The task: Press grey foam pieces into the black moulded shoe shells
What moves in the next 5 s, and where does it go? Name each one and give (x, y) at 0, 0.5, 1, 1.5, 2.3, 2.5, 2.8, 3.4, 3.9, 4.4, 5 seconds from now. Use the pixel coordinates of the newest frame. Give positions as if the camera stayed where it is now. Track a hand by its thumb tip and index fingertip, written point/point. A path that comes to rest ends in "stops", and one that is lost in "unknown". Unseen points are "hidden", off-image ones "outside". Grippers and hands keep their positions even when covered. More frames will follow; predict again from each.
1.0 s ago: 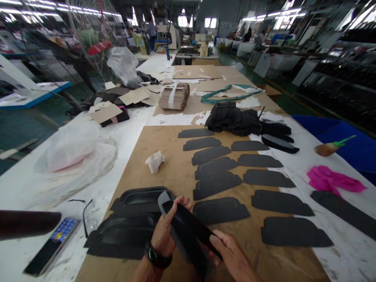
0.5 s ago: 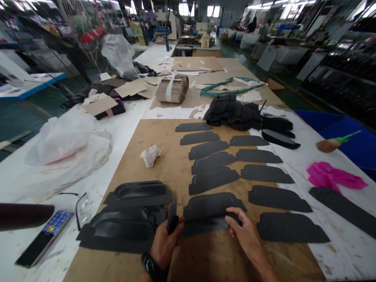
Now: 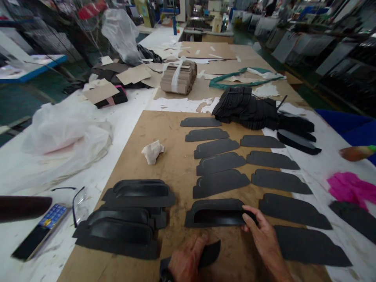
glossy black insert strip: (222, 217) (222, 212) (222, 210) stops
grey foam strip: (185, 234) (195, 248) stops
right hand: (245, 213)/(244, 206) (242, 206)/(241, 201) (240, 206)/(240, 201) (239, 205)/(238, 200) (240, 203)/(238, 198) (242, 203)/(238, 198) (243, 204)/(239, 198) (243, 201)/(239, 198) (245, 204)/(243, 196) stops

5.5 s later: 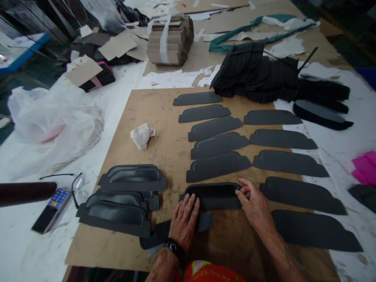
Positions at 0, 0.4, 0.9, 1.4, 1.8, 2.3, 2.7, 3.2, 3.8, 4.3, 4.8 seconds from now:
right hand: (239, 191)/(239, 180) (238, 190)/(239, 180) (239, 190)/(239, 179) (239, 190)/(238, 180) (239, 190)/(239, 179) (240, 188)/(241, 177) (241, 188)/(242, 176) (240, 189)/(242, 177) (241, 189)/(242, 176) (241, 189)/(242, 176) (259, 197)/(252, 187)

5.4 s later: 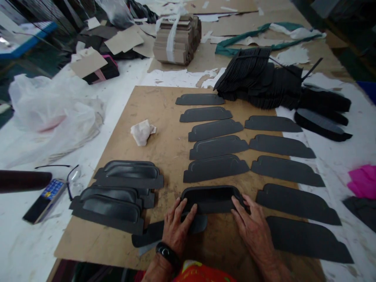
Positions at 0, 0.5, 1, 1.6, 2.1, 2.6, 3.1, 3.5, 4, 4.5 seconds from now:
glossy black insert strip: (211, 196) (212, 196) (210, 198) (213, 196) (213, 196) (212, 196) (211, 199) (213, 208) (211, 195) (206, 194)
flat dark grey notched shoe panel: (211, 203) (211, 203) (211, 203) (211, 203) (211, 203) (213, 202) (211, 208) (213, 217) (211, 202) (209, 200)
glossy black insert strip: (157, 232) (150, 238) (165, 237) (174, 216) (246, 215) outside stops
grey foam strip: (173, 235) (165, 241) (181, 242) (210, 209) (228, 189) (349, 178) stops
left hand: (181, 221)/(196, 207) (168, 235)/(187, 209) (195, 229)/(205, 215) (186, 213)/(191, 203) (276, 216)/(268, 195) (189, 198)/(180, 190) (188, 201)/(180, 195) (189, 208)/(183, 212) (185, 202)/(185, 192) (195, 223)/(201, 208)
right hand: (234, 212)/(232, 199) (235, 210)/(233, 199) (234, 204)/(235, 200) (253, 195)/(247, 190) (285, 241)/(264, 221) (316, 215)/(304, 203) (241, 206)/(241, 197) (245, 210)/(243, 200) (237, 197)/(237, 186) (209, 201)/(204, 194)

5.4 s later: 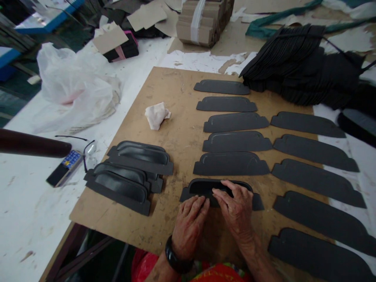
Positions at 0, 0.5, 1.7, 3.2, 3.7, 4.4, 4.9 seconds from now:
left hand: (202, 216)/(210, 202) (199, 214)/(207, 201) (202, 209)/(210, 194) (206, 211)/(211, 193) (217, 212)/(217, 192) (195, 198)/(203, 191) (200, 206)/(207, 199)
right hand: (218, 193)/(214, 191) (216, 197)/(213, 190) (253, 195)/(251, 197) (248, 215)/(238, 198) (243, 210)/(228, 188) (244, 203)/(234, 188) (220, 199)/(219, 193)

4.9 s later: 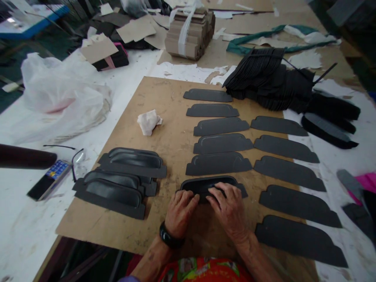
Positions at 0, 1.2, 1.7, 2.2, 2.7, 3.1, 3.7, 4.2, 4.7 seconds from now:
left hand: (193, 204)/(199, 197) (187, 208)/(198, 199) (183, 199)/(186, 189) (182, 199)/(184, 187) (184, 199)/(186, 187) (183, 199)/(185, 187) (174, 200)/(181, 190) (185, 201)/(192, 189) (197, 201)/(194, 193)
right hand: (211, 195)/(210, 190) (206, 192)/(204, 188) (233, 197)/(235, 190) (233, 199)/(235, 191) (237, 196)/(235, 190) (250, 199)/(246, 188) (248, 214)/(236, 197) (248, 215)/(236, 197) (229, 205)/(222, 195)

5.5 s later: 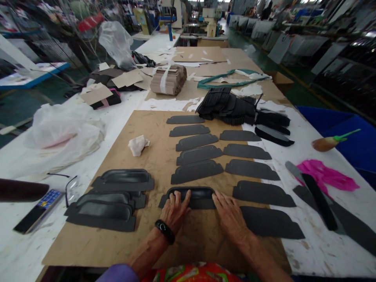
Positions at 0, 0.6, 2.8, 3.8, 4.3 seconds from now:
glossy black insert strip: (192, 193) (190, 191) hidden (119, 191) (119, 191)
flat dark grey notched shoe panel: (194, 201) (192, 199) hidden (119, 200) (119, 200)
glossy black insert strip: (319, 201) (319, 201) (319, 193) (269, 204) (198, 198)
right hand: (223, 207)/(213, 196) (213, 203)/(202, 192) (323, 207)/(331, 207) (280, 207)/(286, 214) (206, 207)/(212, 205)

